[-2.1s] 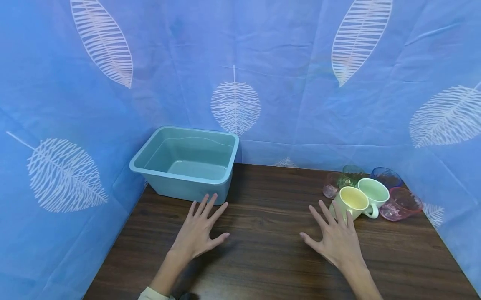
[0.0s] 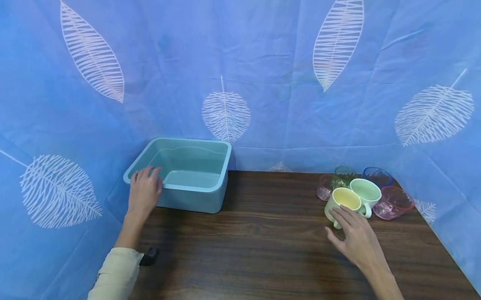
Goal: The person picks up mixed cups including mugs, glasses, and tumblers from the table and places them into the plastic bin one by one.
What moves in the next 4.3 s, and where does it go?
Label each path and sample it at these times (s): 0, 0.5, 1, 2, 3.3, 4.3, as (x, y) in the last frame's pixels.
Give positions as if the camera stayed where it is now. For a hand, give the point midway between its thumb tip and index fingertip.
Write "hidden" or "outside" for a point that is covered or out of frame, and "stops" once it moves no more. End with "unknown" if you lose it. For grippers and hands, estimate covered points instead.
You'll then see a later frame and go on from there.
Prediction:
left hand: (166, 174) (159, 169) (154, 164) (155, 165) (144, 163) (145, 161)
right hand: (334, 219) (336, 221) (337, 220) (343, 216) (338, 210) (345, 215)

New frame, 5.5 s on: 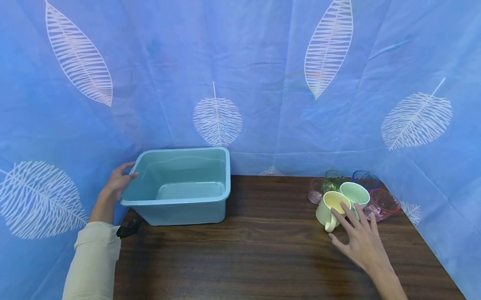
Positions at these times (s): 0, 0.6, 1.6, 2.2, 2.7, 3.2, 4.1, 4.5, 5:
light blue plastic bin: (179, 186) (180, 189) (187, 193) (191, 193) (195, 195) (196, 196) (200, 198) (201, 199) (204, 200)
left hand: (140, 167) (142, 165) (149, 168) (154, 167) (156, 168) (157, 169) (160, 171) (161, 172) (163, 173)

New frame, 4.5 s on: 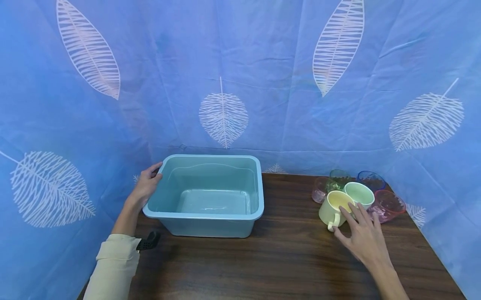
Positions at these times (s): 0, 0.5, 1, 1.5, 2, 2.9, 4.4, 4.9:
light blue plastic bin: (206, 195) (208, 197) (210, 198) (212, 199) (214, 200) (219, 200) (227, 205) (230, 206)
left hand: (167, 167) (169, 168) (170, 169) (172, 170) (173, 170) (178, 170) (186, 174) (188, 174)
right hand: (343, 218) (344, 218) (345, 219) (349, 219) (349, 217) (353, 214) (361, 215) (360, 215)

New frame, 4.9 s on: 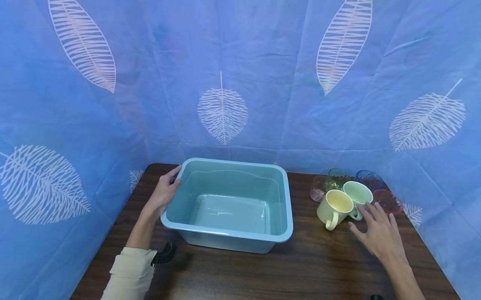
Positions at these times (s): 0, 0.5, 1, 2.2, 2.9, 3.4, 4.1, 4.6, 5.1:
light blue plastic bin: (228, 204) (233, 207) (239, 209) (256, 218) (261, 220) (263, 221) stops
left hand: (186, 172) (190, 173) (195, 177) (207, 182) (210, 186) (211, 189) stops
right hand: (359, 214) (360, 214) (362, 215) (366, 215) (368, 214) (372, 215) (366, 213) stops

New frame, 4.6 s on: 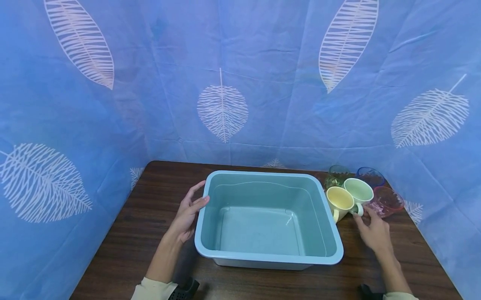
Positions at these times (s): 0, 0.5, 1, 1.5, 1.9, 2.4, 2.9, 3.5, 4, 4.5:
pale green mug: (357, 195) (357, 195) (357, 195) (356, 195) (357, 195) (357, 196) (358, 196) (366, 197) (374, 190) (378, 183)
right hand: (367, 210) (368, 209) (367, 209) (365, 210) (365, 211) (367, 210) (371, 211) (382, 213) (396, 209) (402, 206)

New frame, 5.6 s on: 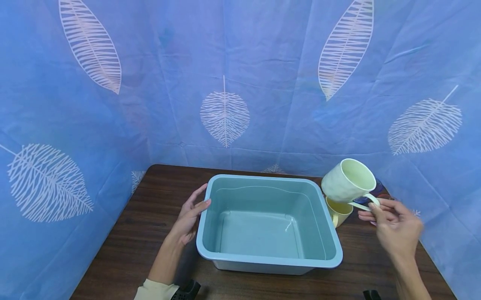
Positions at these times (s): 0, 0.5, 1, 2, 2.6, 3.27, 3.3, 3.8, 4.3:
pale green mug: (348, 181) (334, 183) (323, 185) (299, 190) (287, 189) (271, 189) (270, 189) (262, 189) (255, 189)
right hand: (376, 201) (365, 203) (356, 203) (333, 203) (320, 199) (303, 195) (302, 196) (294, 193) (286, 190)

